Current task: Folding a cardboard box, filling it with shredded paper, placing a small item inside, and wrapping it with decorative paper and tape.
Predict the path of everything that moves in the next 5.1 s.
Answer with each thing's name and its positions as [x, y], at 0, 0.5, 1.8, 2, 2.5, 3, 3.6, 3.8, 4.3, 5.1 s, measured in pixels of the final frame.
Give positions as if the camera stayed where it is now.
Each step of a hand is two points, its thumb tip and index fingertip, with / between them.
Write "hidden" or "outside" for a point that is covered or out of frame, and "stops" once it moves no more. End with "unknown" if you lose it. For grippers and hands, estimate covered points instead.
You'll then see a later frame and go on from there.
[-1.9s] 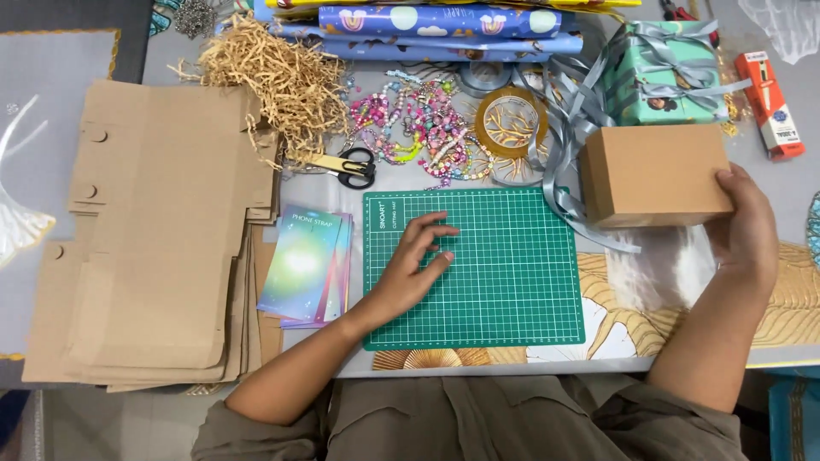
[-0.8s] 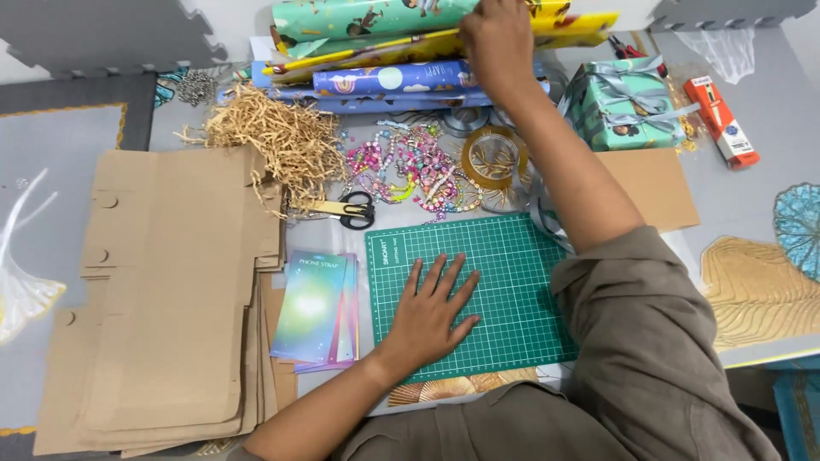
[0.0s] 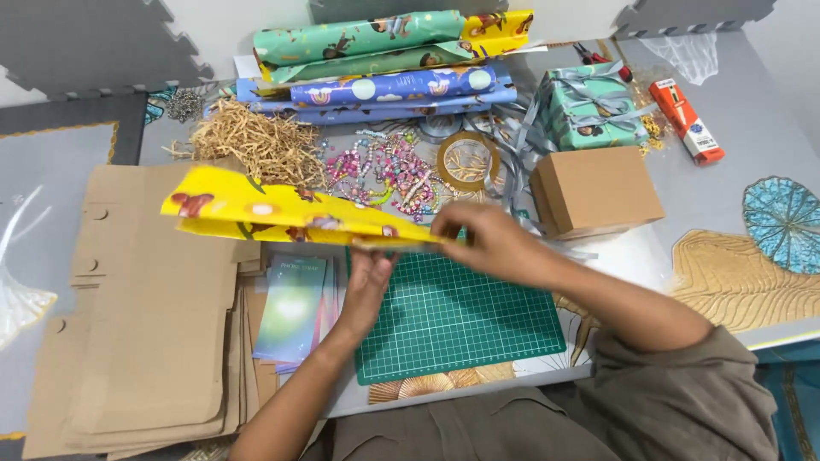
small brown cardboard box: [597, 191] [597, 191] [597, 191] [597, 191] [597, 191] [597, 191] [597, 191] [599, 193] [611, 195] [441, 227]
yellow printed wrapping sheet with white back: [307, 215] [392, 233] [426, 231] [360, 200] [429, 203] [443, 193] [439, 187] stops
left hand: [387, 261]/[364, 219] [364, 250]/[366, 232] [330, 261]/[310, 239] [248, 252]/[185, 222] [331, 195]/[290, 149] [443, 307]/[428, 257] [442, 306]/[434, 259] [469, 356]/[479, 310] [467, 355]/[483, 316] [464, 350]/[477, 321]
right hand: [443, 249]/[433, 241] [458, 230]/[455, 212] [507, 155]/[509, 118] [466, 145]/[459, 106] [516, 187]/[509, 156] [444, 285]/[447, 238] [630, 205]/[643, 188] [664, 186]/[648, 189] [663, 205]/[662, 195] [480, 232]/[483, 199]

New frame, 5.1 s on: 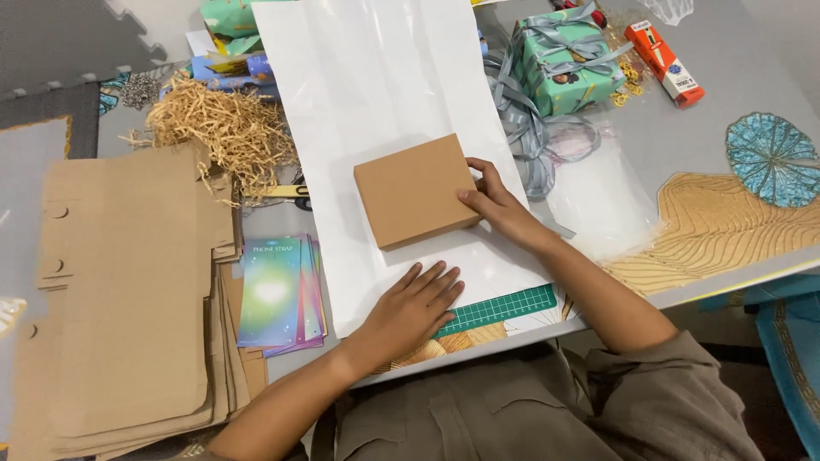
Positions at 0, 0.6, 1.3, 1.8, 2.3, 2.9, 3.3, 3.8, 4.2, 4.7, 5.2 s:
small brown cardboard box: [416, 191] [445, 209] stops
yellow printed wrapping sheet with white back: [400, 141] [400, 141] [413, 114] [427, 208] [440, 244] [436, 255] [431, 250] [437, 249] [424, 250] [429, 262] [428, 254]
roll of yellowish clear tape: hidden hidden hidden [445, 118] [445, 118] [442, 122] [438, 108] [604, 74] [569, 164] stops
black-handled scissors: [301, 193] [301, 193] [301, 193] [301, 193] [301, 193] [301, 193] [301, 193] [301, 193] [301, 193] [312, 187] [313, 181]
cream and black utility knife: [278, 192] [278, 192] [278, 192] [278, 192] [278, 192] [278, 192] [278, 192] [278, 192] [278, 192] [292, 185] [304, 178]
left hand: [453, 315]/[464, 284] [396, 258]/[403, 243] [296, 133]/[286, 120] [243, 172]/[271, 153] [337, 214]/[334, 178] [419, 288]/[422, 233] [397, 330]/[429, 304] [393, 338]/[405, 323] [388, 340]/[402, 327] [298, 201]/[307, 176] [297, 189]/[304, 170]
right hand: [457, 193]/[459, 160] [518, 135]/[513, 124] [500, 86]/[503, 64] [528, 145]/[522, 138] [556, 168]/[526, 188] [439, 153]/[443, 142] [450, 111]/[454, 115] [604, 104]/[611, 98] [554, 204]/[561, 178] [444, 277]/[424, 256] [451, 268]/[429, 253]

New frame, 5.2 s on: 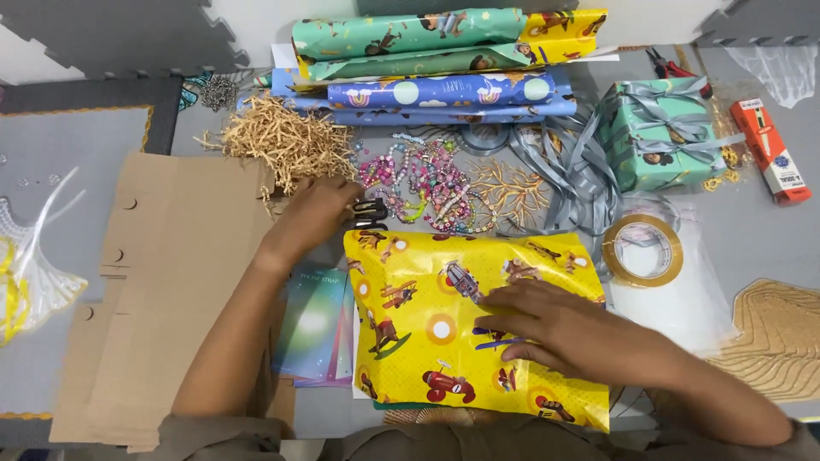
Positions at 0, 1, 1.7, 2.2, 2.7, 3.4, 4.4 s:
yellow printed wrapping sheet with white back: [474, 323] [463, 319] [466, 304] [468, 317] [466, 313] [461, 223] [461, 223]
roll of yellowish clear tape: [642, 250] [642, 250] [642, 250] [647, 244] [721, 251] [549, 244] [477, 237]
black-handled scissors: [366, 211] [412, 173] [620, 262] [642, 256] [811, 271] [619, 249] [551, 261]
cream and black utility knife: [359, 207] [358, 179] [337, 216] stops
left hand: [349, 215]/[359, 198] [351, 193]/[348, 178] [485, 395]/[518, 331] [493, 426]/[510, 374] [444, 379]/[488, 368] [479, 219]/[479, 202] [443, 252]/[445, 230]
right hand: [500, 356]/[477, 326] [425, 184]/[418, 173] [623, 279]/[630, 256] [636, 275]/[650, 251] [744, 266]/[778, 255] [587, 249]/[596, 229] [534, 232]/[544, 215]

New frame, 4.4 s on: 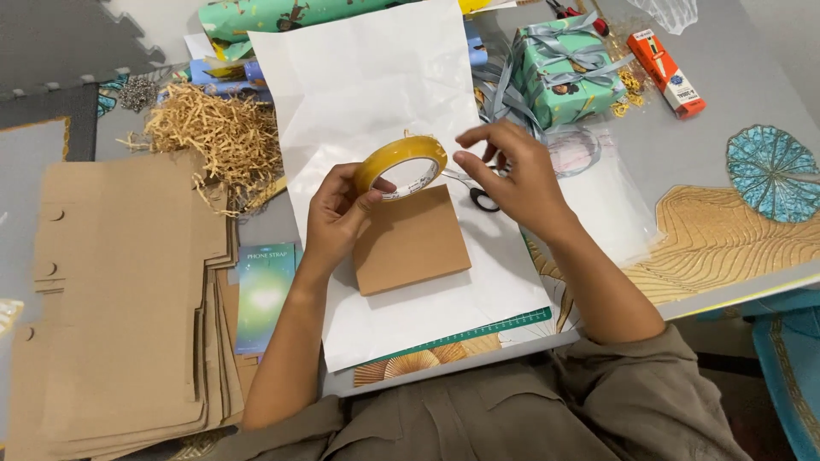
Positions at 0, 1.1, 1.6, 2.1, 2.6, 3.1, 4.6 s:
small brown cardboard box: [410, 241] [410, 241] [410, 241] [410, 241] [410, 241] [408, 245] [378, 152]
roll of yellowish clear tape: [401, 168] [351, 161] [383, 167] [416, 168] [405, 151] [336, 114] [403, 209]
left hand: [377, 194]/[374, 172] [325, 170]/[326, 172] [359, 182]/[355, 160] [381, 188]/[377, 170] [360, 161]/[361, 144] [296, 151]/[290, 138] [357, 230]/[362, 209]
right hand: [455, 157]/[460, 140] [255, 129]/[215, 110] [425, 164]/[420, 142] [454, 164]/[447, 151] [446, 155]/[440, 144] [467, 282]/[412, 218] [447, 206]/[430, 197]

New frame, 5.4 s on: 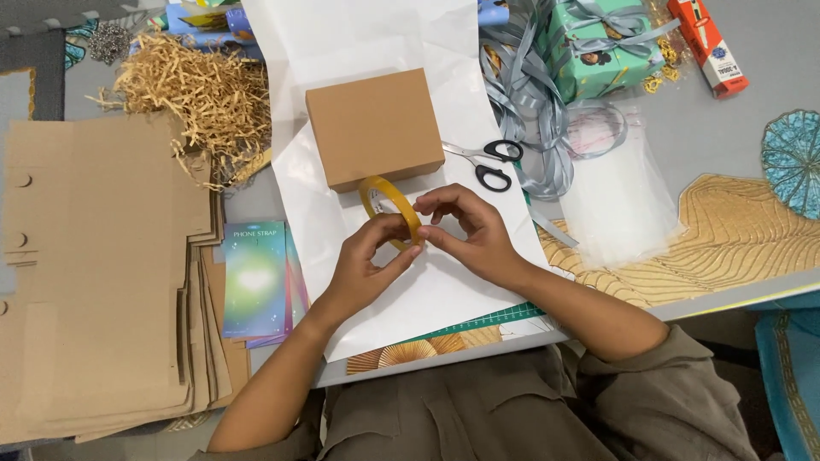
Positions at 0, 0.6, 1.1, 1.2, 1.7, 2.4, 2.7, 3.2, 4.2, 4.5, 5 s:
roll of yellowish clear tape: [389, 211] [392, 211] [391, 218] [389, 214] [398, 211] [394, 220] [396, 220] [405, 215] [399, 215] [395, 207] [420, 210]
left hand: [420, 253]/[414, 222] [420, 257]/[416, 233] [422, 252]/[422, 237] [416, 240]/[418, 233] [403, 247]/[406, 207] [410, 249]/[405, 217] [398, 243]/[400, 216] [427, 260]/[425, 234] [390, 234]/[403, 216] [408, 239]/[407, 224] [429, 256]/[427, 245]
right hand: [418, 232]/[418, 200] [419, 237]/[413, 221] [423, 240]/[423, 193] [423, 237]/[416, 200] [422, 247]/[415, 226] [412, 262]/[414, 243] [414, 267]/[413, 244] [422, 243]/[415, 226] [408, 259]/[399, 238] [414, 250]/[408, 231] [419, 231]/[417, 216]

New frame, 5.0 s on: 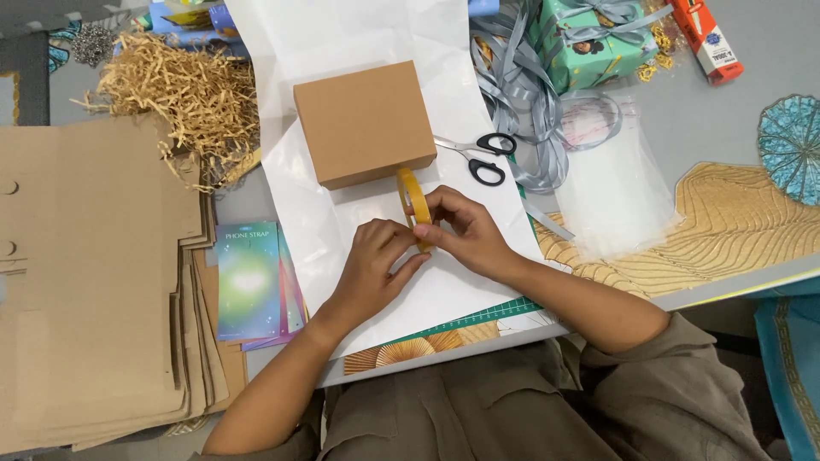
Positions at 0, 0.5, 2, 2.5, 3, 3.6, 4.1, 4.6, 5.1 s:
roll of yellowish clear tape: [414, 209] [418, 215] [408, 212] [401, 222] [396, 221] [410, 231] [409, 231] [401, 227] [408, 234]
left hand: [424, 255]/[423, 244] [419, 248]/[421, 248] [420, 247]/[407, 226] [416, 256]/[403, 241] stops
right hand: [413, 230]/[411, 215] [429, 216]/[408, 225] [426, 241]/[426, 228] [429, 246]/[425, 232] [427, 249]/[433, 237] [436, 245]/[438, 232] [430, 252]/[438, 230] [433, 253]/[435, 239] [435, 249]/[438, 226]

